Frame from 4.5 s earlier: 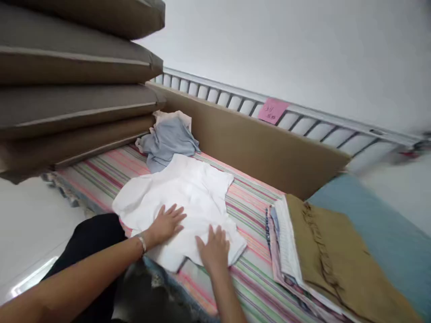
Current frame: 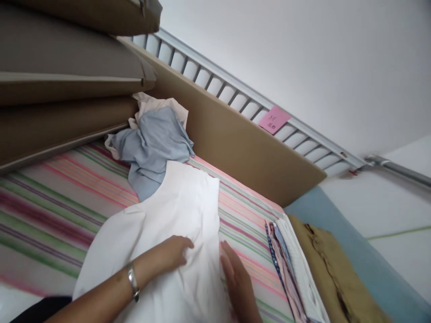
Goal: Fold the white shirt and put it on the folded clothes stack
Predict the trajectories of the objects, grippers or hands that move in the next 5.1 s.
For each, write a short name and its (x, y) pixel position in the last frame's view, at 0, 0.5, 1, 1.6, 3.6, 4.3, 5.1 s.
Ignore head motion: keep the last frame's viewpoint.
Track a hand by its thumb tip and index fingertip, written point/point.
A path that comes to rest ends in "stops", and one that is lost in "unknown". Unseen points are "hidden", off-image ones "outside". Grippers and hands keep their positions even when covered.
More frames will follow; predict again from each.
white collared shirt: (168, 242) (170, 260) (169, 259) (164, 250) (193, 230) (191, 275) (187, 277)
left hand: (182, 261)/(194, 247) (182, 254)/(190, 241) (115, 225)/(110, 221) (124, 245)/(133, 239) unknown
right hand: (220, 260)/(219, 244) (186, 320)/(197, 294) (199, 301)/(198, 281) (181, 241)/(179, 235) (211, 186)/(212, 185) (195, 291)/(195, 263) outside/(207, 320)

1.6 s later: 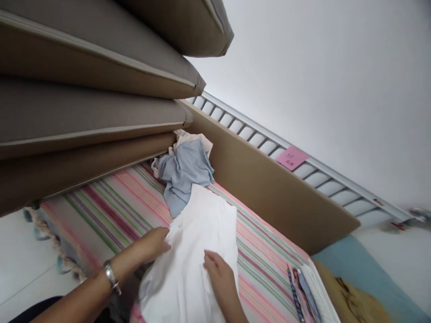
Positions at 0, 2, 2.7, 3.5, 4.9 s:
white collared shirt: (194, 260) (212, 253) (213, 293) (211, 294) outside
right hand: (207, 257)/(203, 252) (231, 212)/(231, 211) (216, 313)/(215, 286) outside outside

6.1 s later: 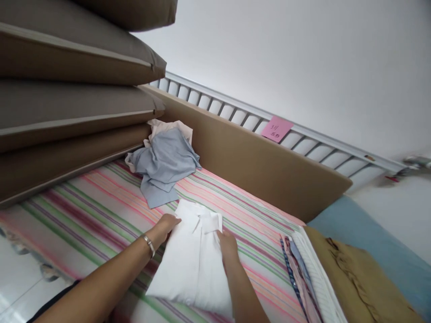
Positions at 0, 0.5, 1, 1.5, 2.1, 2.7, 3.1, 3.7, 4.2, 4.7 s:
white collared shirt: (193, 254) (192, 254) (195, 254) (196, 262) (207, 318) (202, 307) (203, 310) (200, 302) (208, 302) (208, 298)
left hand: (182, 217)/(179, 221) (179, 217)/(181, 214) (162, 240)/(158, 243) (165, 270)/(153, 279) outside (180, 250)/(176, 255) (188, 251)/(178, 248) (168, 241)/(172, 239) outside/(223, 300) (210, 321)/(221, 295)
right hand: (220, 226)/(218, 232) (221, 231)/(221, 229) (237, 272)/(234, 265) (227, 301)/(226, 315) outside outside/(218, 294) outside/(221, 298) outside/(216, 298) (239, 296)/(231, 282) (227, 244)/(223, 246)

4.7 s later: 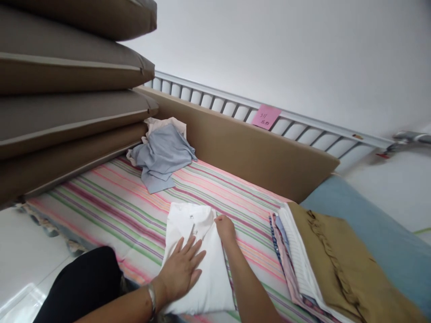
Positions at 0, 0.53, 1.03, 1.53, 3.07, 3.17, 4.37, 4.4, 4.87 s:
white collared shirt: (197, 256) (193, 255) (190, 259) (192, 256) (208, 281) (221, 302) (355, 265) stops
left hand: (197, 269)/(207, 252) (199, 270)/(206, 252) (163, 222)/(168, 222) (167, 216)/(168, 217) (179, 301)/(176, 294) (171, 282)/(170, 276) (165, 242)/(169, 231) (165, 243)/(169, 231) (169, 245)/(172, 233)
right hand: (216, 220)/(214, 221) (210, 227)/(211, 219) (201, 250)/(207, 238) (199, 255)/(205, 241) (236, 310)/(232, 288) outside/(245, 300) (364, 288)/(370, 285) (359, 290)/(365, 287) (369, 290)/(379, 289)

